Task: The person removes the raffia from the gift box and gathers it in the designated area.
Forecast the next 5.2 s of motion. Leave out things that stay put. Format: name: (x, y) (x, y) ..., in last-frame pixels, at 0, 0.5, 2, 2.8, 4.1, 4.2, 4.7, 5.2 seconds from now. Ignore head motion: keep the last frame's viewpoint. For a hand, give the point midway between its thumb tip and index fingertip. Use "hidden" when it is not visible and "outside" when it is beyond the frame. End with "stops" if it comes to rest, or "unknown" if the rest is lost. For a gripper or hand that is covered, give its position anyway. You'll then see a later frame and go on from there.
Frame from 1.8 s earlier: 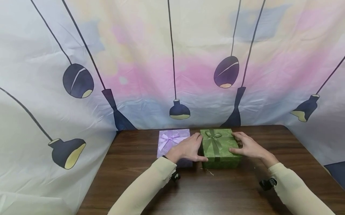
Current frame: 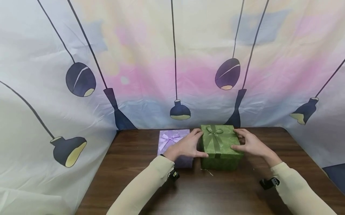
green gift box lid with bow: (221, 140) (222, 139) (224, 144) (226, 148) (228, 157) (228, 159) (230, 164) (229, 169)
left hand: (202, 143) (202, 143) (203, 148) (204, 153) (204, 164) (204, 165) (206, 170) (205, 175)
right hand: (229, 137) (230, 137) (234, 140) (236, 145) (238, 154) (238, 155) (241, 159) (240, 162)

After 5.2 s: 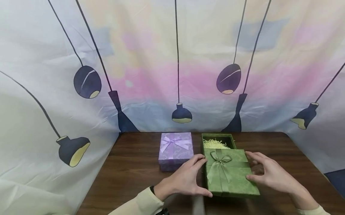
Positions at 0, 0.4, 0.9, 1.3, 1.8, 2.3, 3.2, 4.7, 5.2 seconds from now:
green gift box lid with bow: (230, 171) (231, 174) (231, 180) (232, 183) (232, 187) (231, 190) (230, 195) (228, 198) (228, 197)
left hand: (206, 177) (207, 181) (208, 187) (209, 190) (209, 194) (207, 196) (207, 199) stops
right hand: (241, 164) (241, 167) (241, 173) (242, 177) (241, 180) (240, 182) (238, 186) (236, 192) (237, 195)

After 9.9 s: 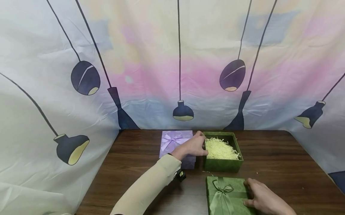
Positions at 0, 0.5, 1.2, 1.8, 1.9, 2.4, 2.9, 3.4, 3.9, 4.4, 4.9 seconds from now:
right hand: (239, 196) (239, 195) (238, 194) (239, 195) (239, 195) (238, 195) (240, 186) (239, 165) (235, 156) (224, 149) (221, 147)

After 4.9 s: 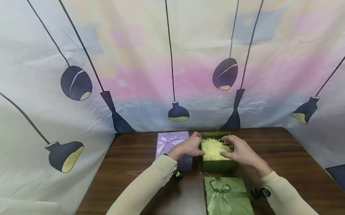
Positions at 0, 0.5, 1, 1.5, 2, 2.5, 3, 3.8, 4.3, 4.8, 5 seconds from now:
pale yellow raffia bunch: (215, 149) (215, 149) (215, 149) (215, 149) (210, 150) (209, 150) (208, 151) (209, 152) (208, 151) stops
right hand: (217, 147) (212, 148) (207, 149) (205, 150) (204, 151) (202, 153) (204, 155) (208, 154) (208, 152) (208, 150) (207, 149)

